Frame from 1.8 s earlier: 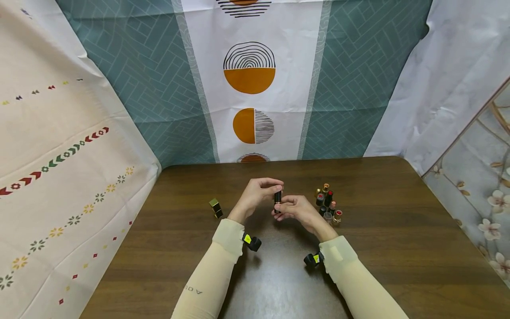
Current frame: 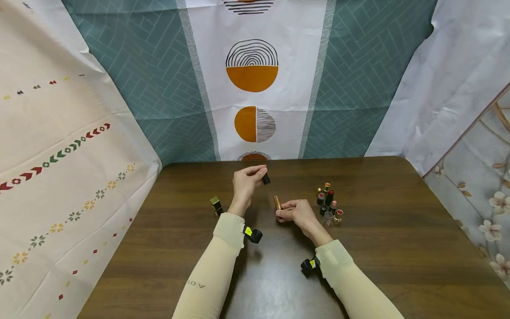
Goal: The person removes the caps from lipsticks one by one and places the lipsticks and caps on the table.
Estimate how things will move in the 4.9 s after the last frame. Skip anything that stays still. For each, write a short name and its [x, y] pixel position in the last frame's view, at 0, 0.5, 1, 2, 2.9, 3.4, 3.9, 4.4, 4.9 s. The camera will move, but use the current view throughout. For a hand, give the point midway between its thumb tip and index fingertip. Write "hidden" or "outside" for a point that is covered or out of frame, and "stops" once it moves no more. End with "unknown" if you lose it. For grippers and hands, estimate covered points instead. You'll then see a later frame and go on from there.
round black lipstick cap: [265, 178] [270, 182] [277, 190] hidden [289, 188] stops
round lipstick with copper tube: [278, 206] [283, 195] [292, 189] [298, 186] stops
left hand: [266, 169] [269, 171] [278, 181] [290, 185] [278, 180] [275, 177] [254, 177] [233, 186] [218, 194]
right hand: [275, 209] [279, 199] [288, 191] [295, 190] [299, 178] [295, 178] [282, 186] [271, 193] [267, 197]

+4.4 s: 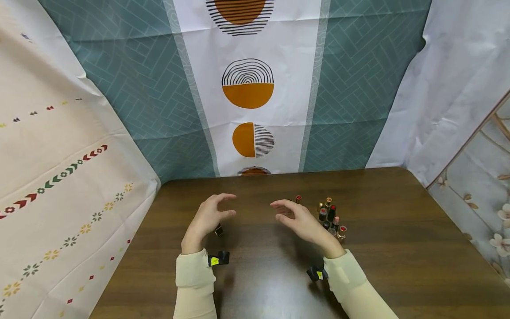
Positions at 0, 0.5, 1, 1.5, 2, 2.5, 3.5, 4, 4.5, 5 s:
square black and gold lipstick cap: [215, 222] [215, 222] [216, 222] [216, 222] [225, 223] [239, 221] [265, 202] [271, 201] stops
square black and gold lipstick: [218, 230] [218, 230] [219, 231] [219, 231] [229, 232] [244, 232] [267, 217] [271, 215] stops
left hand: [232, 204] [217, 214] [217, 218] [216, 220] [223, 217] [240, 214] [265, 197] [271, 196] stops
right hand: [271, 211] [267, 215] [264, 220] [257, 227] [256, 226] [252, 228] [264, 214] [269, 213] stops

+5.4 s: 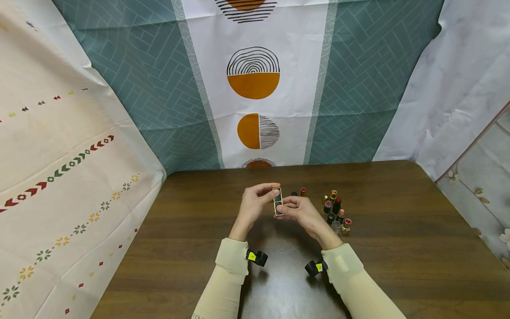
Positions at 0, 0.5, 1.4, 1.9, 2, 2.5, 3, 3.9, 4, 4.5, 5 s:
square black and gold lipstick cap: [277, 194] [277, 194] [277, 195] [278, 194] [278, 194] [278, 195] [278, 194] [263, 185] [264, 186] [278, 192] [291, 202]
square black and gold lipstick: [278, 208] [278, 207] [280, 207] [280, 207] [280, 207] [280, 207] [281, 207] [279, 207] [281, 203] [298, 193] [306, 195]
left hand: [277, 188] [276, 188] [276, 186] [277, 187] [277, 186] [276, 186] [276, 186] [263, 179] [260, 179] [276, 185] [290, 196]
right hand: [276, 206] [276, 206] [276, 204] [277, 203] [277, 204] [277, 204] [278, 204] [278, 206] [278, 204] [296, 192] [306, 195]

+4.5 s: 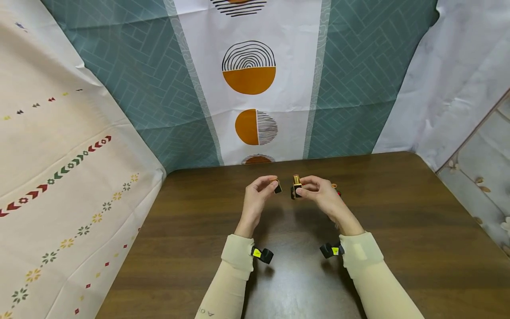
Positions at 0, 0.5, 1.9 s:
square black and gold lipstick cap: [277, 187] [290, 197] [297, 202]
square black and gold lipstick: [297, 188] [306, 189] [308, 199]
left hand: [275, 180] [290, 190] [297, 201]
right hand: [295, 187] [306, 189] [310, 199]

